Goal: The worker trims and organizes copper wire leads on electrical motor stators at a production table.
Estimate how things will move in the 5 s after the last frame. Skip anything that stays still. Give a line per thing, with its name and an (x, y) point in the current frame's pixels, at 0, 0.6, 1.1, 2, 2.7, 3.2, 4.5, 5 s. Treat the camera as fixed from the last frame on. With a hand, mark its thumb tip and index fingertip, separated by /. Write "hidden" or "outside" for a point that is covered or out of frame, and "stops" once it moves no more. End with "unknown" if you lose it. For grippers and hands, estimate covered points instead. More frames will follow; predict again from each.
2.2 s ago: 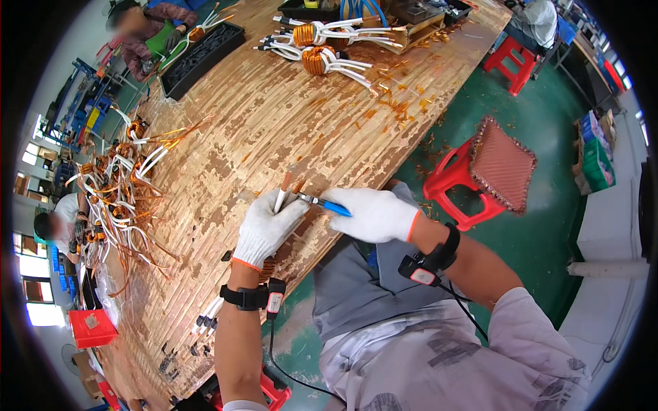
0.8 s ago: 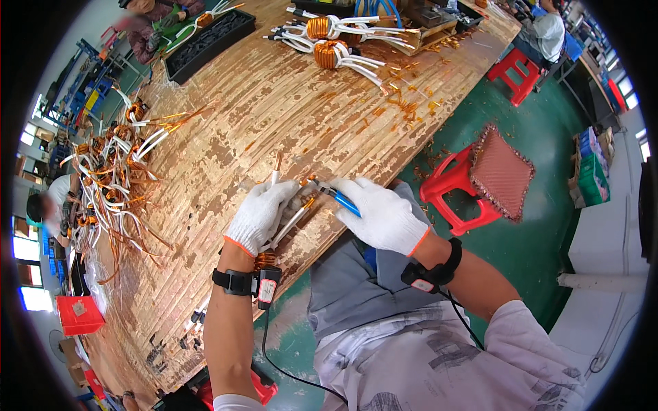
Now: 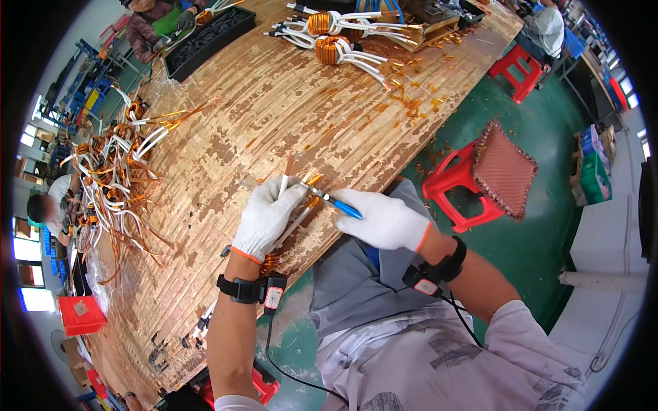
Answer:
blue-handled wire cutters: (339, 204) (360, 177) (353, 214) (346, 217) (336, 216) (329, 219) (335, 215) (335, 217)
copper coil with white leads: (268, 263) (265, 262) (266, 250) (265, 260) (263, 264) (265, 263) stops
left hand: (300, 187)/(301, 188) (307, 192)/(296, 202) (301, 183)/(310, 167) (306, 213)/(305, 210) (304, 214)/(302, 216) (309, 213)/(297, 217) (299, 192)/(290, 195) (314, 210)/(303, 181)
right hand: (339, 220)/(335, 198) (357, 193)/(362, 179) (357, 230)/(353, 205) (354, 231)/(344, 205) (336, 233)/(326, 207) (326, 241)/(319, 216) (332, 224)/(328, 201) (332, 235)/(328, 219)

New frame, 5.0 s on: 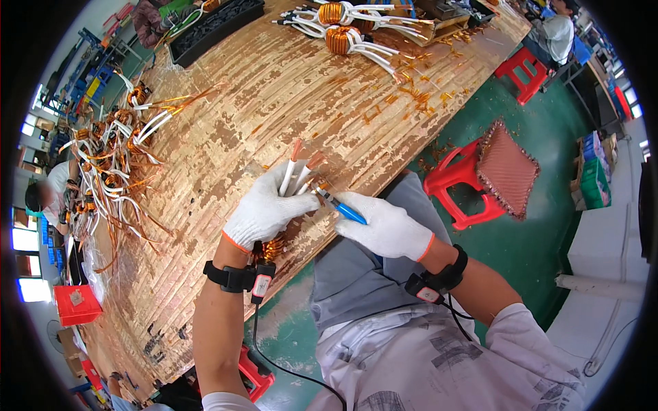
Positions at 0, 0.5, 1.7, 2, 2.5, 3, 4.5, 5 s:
blue-handled wire cutters: (342, 208) (340, 214) (382, 176) (388, 168) (379, 182) (398, 191) (346, 183) (353, 183)
copper coil with white leads: (271, 249) (271, 253) (176, 220) (212, 247) (235, 242) (240, 255) (227, 250) (255, 240)
left hand: (322, 199)/(310, 170) (321, 201)/(298, 176) (116, 204)/(131, 198) (156, 269)/(173, 257) (233, 214)/(223, 196) (280, 185)/(273, 195) (314, 171)/(311, 179) (315, 181)/(322, 192)
right hand: (339, 225)/(335, 209) (332, 236)/(324, 221) (375, 191)/(375, 171) (381, 183)/(378, 171) (375, 197)/(371, 174) (393, 208)/(391, 182) (346, 195)/(342, 163) (347, 186)/(333, 159)

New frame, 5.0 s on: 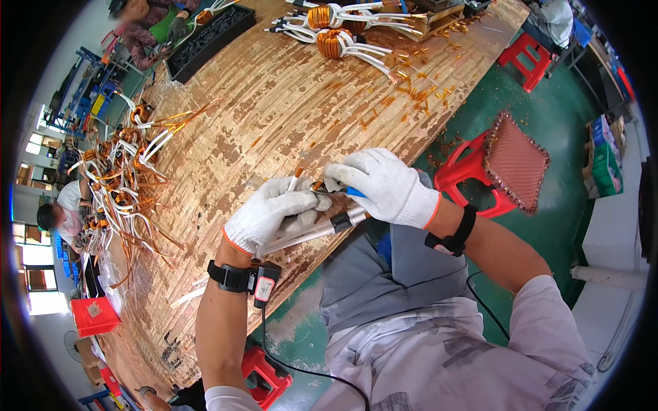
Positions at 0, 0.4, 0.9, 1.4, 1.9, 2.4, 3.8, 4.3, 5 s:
blue-handled wire cutters: (351, 191) (349, 192) (360, 191) (361, 199) (361, 202) (357, 203) (354, 205) (355, 204) (404, 182)
copper coil with white leads: (257, 254) (233, 255) (269, 245) (269, 245) (270, 246) (262, 256) (267, 253) (230, 257) (230, 257)
left hand: (311, 193)/(320, 203) (327, 181)/(310, 190) (310, 176)/(316, 175) (316, 181)/(315, 176) (324, 183)/(324, 185) (316, 197)/(319, 202) (307, 210)/(318, 210) (335, 198)/(326, 200) (327, 172)/(323, 169)
right hand: (345, 195)/(329, 169) (339, 215)/(334, 188) (358, 207)/(354, 175) (359, 214)/(353, 183) (356, 214)/(350, 181) (353, 206)/(334, 179) (347, 208)/(331, 178) (350, 226)/(343, 205) (397, 191)/(397, 172)

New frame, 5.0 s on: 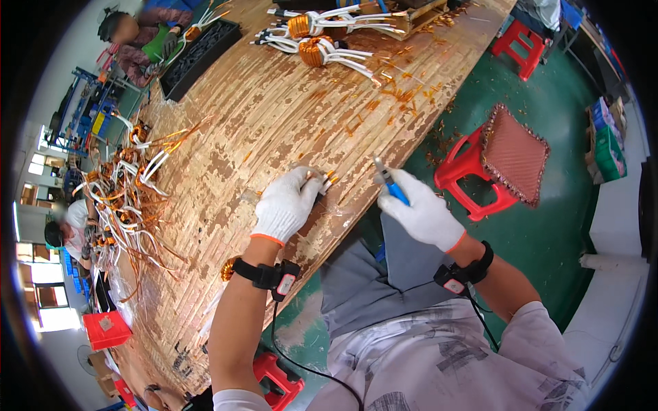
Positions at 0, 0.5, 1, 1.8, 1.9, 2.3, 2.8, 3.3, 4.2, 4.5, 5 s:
blue-handled wire cutters: (393, 187) (373, 203) (382, 207) (360, 202) (359, 202) (360, 200) (355, 197) (399, 159) (357, 203) (358, 201) (358, 207)
copper coil with white leads: (229, 269) (228, 267) (258, 256) (230, 271) (229, 271) (231, 271) (258, 265) (233, 270) (262, 268) (263, 268) (228, 273)
left hand: (317, 182)/(314, 179) (326, 188)/(310, 183) (308, 178)/(288, 156) (326, 196)/(318, 194) (327, 199)/(319, 196) (324, 195)/(319, 190) (321, 206)/(328, 212) (336, 191)/(317, 194) (320, 199)/(318, 201) (321, 199)/(316, 200) (325, 203)/(321, 204)
right hand: (385, 197)/(386, 177) (372, 214)/(372, 190) (380, 218)/(379, 195) (356, 212)/(355, 181) (353, 214)/(351, 182) (353, 211)/(352, 180) (351, 199)/(333, 176) (375, 176)/(375, 159) (358, 211)/(353, 184) (355, 212)/(352, 185) (354, 218)/(352, 192)

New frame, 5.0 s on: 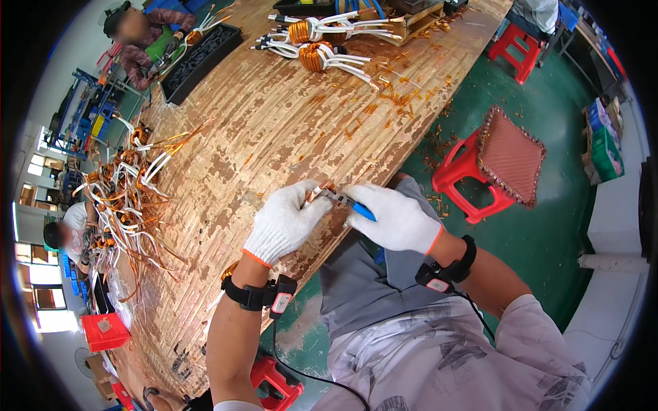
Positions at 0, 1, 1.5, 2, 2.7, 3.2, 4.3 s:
blue-handled wire cutters: (358, 208) (359, 196) (383, 170) (353, 149) stops
copper coil with white leads: (229, 272) (230, 273) (254, 271) (233, 276) (265, 258) (276, 260) (267, 260)
left hand: (325, 203)/(321, 205) (332, 189)/(318, 194) (312, 224)/(308, 211) (298, 218)/(288, 223) (307, 210)/(311, 215) (308, 204)/(308, 211) (306, 204)/(315, 221)
right hand: (354, 218)/(352, 193) (345, 207)/(352, 187) (377, 180)/(382, 153) (323, 188)/(318, 168) (330, 184)/(336, 180) (329, 175)/(331, 178) (333, 181)/(335, 178)

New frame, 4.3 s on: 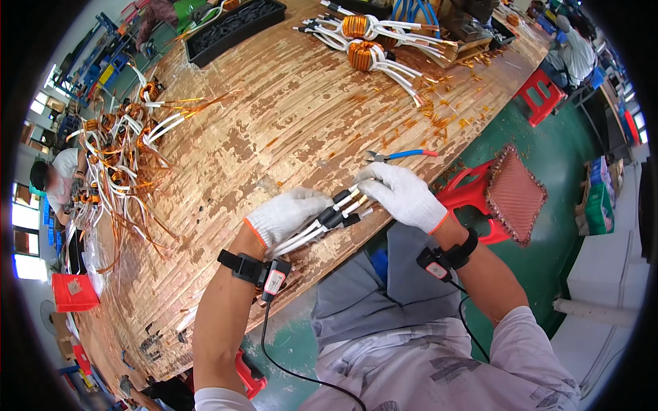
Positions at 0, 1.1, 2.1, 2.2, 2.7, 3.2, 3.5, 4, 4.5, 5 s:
copper coil with white leads: (270, 255) (277, 255) (276, 255) (276, 255) (254, 263) (246, 274) (249, 270) (272, 252) (287, 77) (325, 41)
left hand: (328, 204)/(333, 224) (335, 216)/(330, 223) (340, 206)/(336, 214) (341, 205)/(337, 217) (299, 196)/(301, 183) (231, 283)/(222, 270) (235, 272)/(230, 267) (248, 257)/(262, 269) (281, 87)/(300, 102) (341, 85)/(337, 87)
right hand: (363, 187)/(362, 184) (369, 199)/(368, 188) (371, 176)/(363, 173) (371, 177)/(363, 172) (340, 213)/(333, 187) (284, 255)/(280, 246) (282, 251)/(280, 244) (313, 194)/(306, 179) (431, 132)/(431, 126) (427, 134)/(427, 128)

